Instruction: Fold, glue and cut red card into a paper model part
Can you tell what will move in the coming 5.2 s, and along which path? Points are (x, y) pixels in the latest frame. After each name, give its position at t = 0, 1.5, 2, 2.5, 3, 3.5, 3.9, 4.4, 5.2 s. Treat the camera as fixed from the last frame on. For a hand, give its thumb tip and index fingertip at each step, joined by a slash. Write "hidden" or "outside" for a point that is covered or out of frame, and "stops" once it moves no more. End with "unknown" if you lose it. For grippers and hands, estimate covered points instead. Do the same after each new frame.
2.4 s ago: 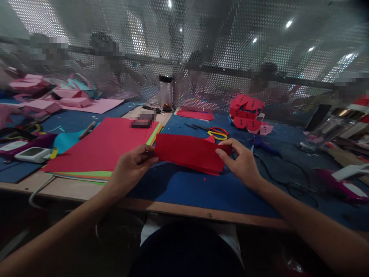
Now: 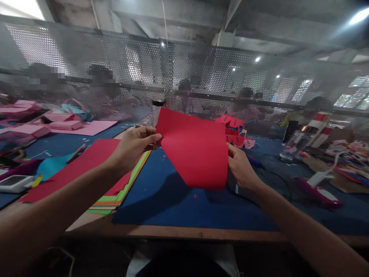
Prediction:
folded red card sheet: (196, 148) (190, 176) (190, 178) (190, 177) (188, 178) (189, 179) (190, 180) (192, 191) (192, 194)
right hand: (214, 150)/(209, 146) (203, 164)/(205, 168) (203, 169)/(208, 171) (205, 171)/(208, 171) (204, 171)/(207, 172) (207, 168)/(209, 157) (194, 160)/(192, 148) (202, 182)/(195, 181) (196, 179)/(196, 178)

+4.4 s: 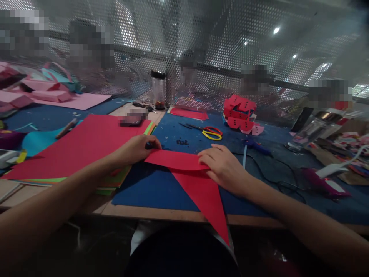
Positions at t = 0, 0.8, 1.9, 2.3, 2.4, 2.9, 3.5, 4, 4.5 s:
folded red card sheet: (196, 175) (196, 178) (197, 177) (198, 176) (197, 175) (192, 174) (195, 163) (190, 157) (189, 149)
left hand: (160, 150)/(160, 150) (166, 155)/(164, 154) (167, 153)/(166, 153) (169, 155)/(172, 154) (170, 153)/(171, 151) (167, 147)/(167, 145) (194, 142)/(190, 146) (196, 145)/(187, 147) (185, 125)/(186, 132)
right hand: (207, 167)/(200, 166) (202, 164)/(201, 163) (206, 157)/(206, 146) (205, 156)/(206, 144) (205, 155)/(207, 143) (203, 157)/(204, 152) (206, 148)/(205, 130) (203, 140)/(206, 134) (208, 143)/(210, 147)

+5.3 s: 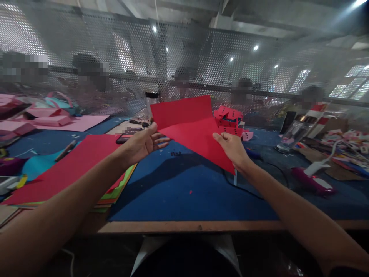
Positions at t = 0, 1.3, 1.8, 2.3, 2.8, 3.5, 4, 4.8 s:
folded red card sheet: (193, 127) (193, 153) (193, 154) (194, 156) (196, 161) (194, 162) (195, 162) (195, 167)
left hand: (161, 127)/(167, 136) (162, 138)/(162, 140) (161, 140)/(160, 141) (161, 138)/(160, 136) (158, 136)/(161, 137) (164, 140)/(163, 136) stops
right hand: (212, 134)/(223, 145) (205, 144)/(204, 140) (206, 144)/(203, 140) (207, 142)/(203, 137) (207, 143)/(206, 141) (208, 142)/(204, 145) (206, 145)/(204, 145) (164, 139)/(170, 142)

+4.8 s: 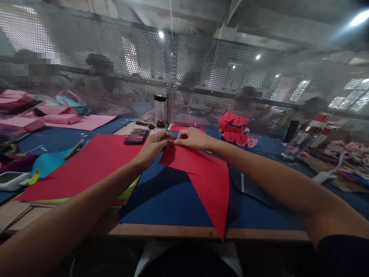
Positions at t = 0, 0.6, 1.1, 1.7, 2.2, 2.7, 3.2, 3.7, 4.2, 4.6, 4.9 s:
folded red card sheet: (204, 172) (204, 173) (202, 171) (199, 166) (198, 164) (200, 161) (194, 165) (191, 166) (184, 189) (182, 201) (181, 204)
left hand: (176, 142)/(175, 140) (177, 140)/(171, 146) (177, 137)/(170, 143) (172, 139)/(165, 142) (170, 134)/(171, 141) (174, 132)/(184, 144) (188, 155)/(185, 153) (188, 156)/(186, 151) (185, 171)/(186, 165) (182, 180)/(181, 172) (188, 168)/(190, 168)
right hand: (174, 142)/(179, 145) (178, 145)/(186, 148) (184, 147)/(193, 150) (205, 146)/(205, 156) (211, 149)/(206, 154) (215, 146)/(209, 148) (212, 148)/(208, 150) (215, 151)/(216, 141) (212, 152)/(213, 148) (207, 158)/(206, 154) (207, 162)/(205, 161)

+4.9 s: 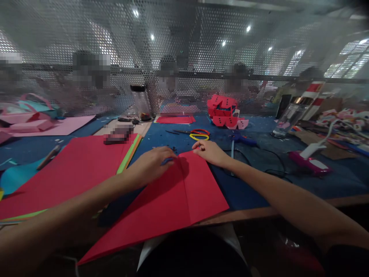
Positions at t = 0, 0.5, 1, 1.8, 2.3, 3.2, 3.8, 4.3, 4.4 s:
left hand: (173, 161)/(177, 160) (177, 166)/(181, 163) (177, 166)/(181, 163) (176, 166)/(180, 164) (176, 166)/(180, 164) (176, 166)/(180, 164) (176, 166)/(180, 164) (178, 171)/(182, 166) (178, 171)/(182, 166)

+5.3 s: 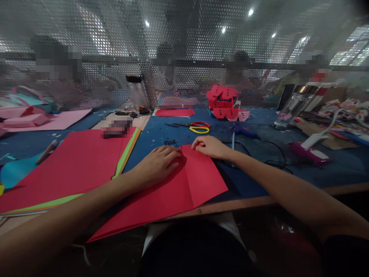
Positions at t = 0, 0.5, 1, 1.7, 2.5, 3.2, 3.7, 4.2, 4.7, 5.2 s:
folded red card sheet: (173, 186) (175, 180) (176, 181) (175, 180) (176, 180) (177, 175) stops
right hand: (198, 148)/(193, 150) (196, 141)/(193, 142) (197, 146)/(193, 147) (197, 146)/(193, 147) (199, 147)/(193, 149) (197, 142)/(194, 143) (198, 147)/(193, 147) stops

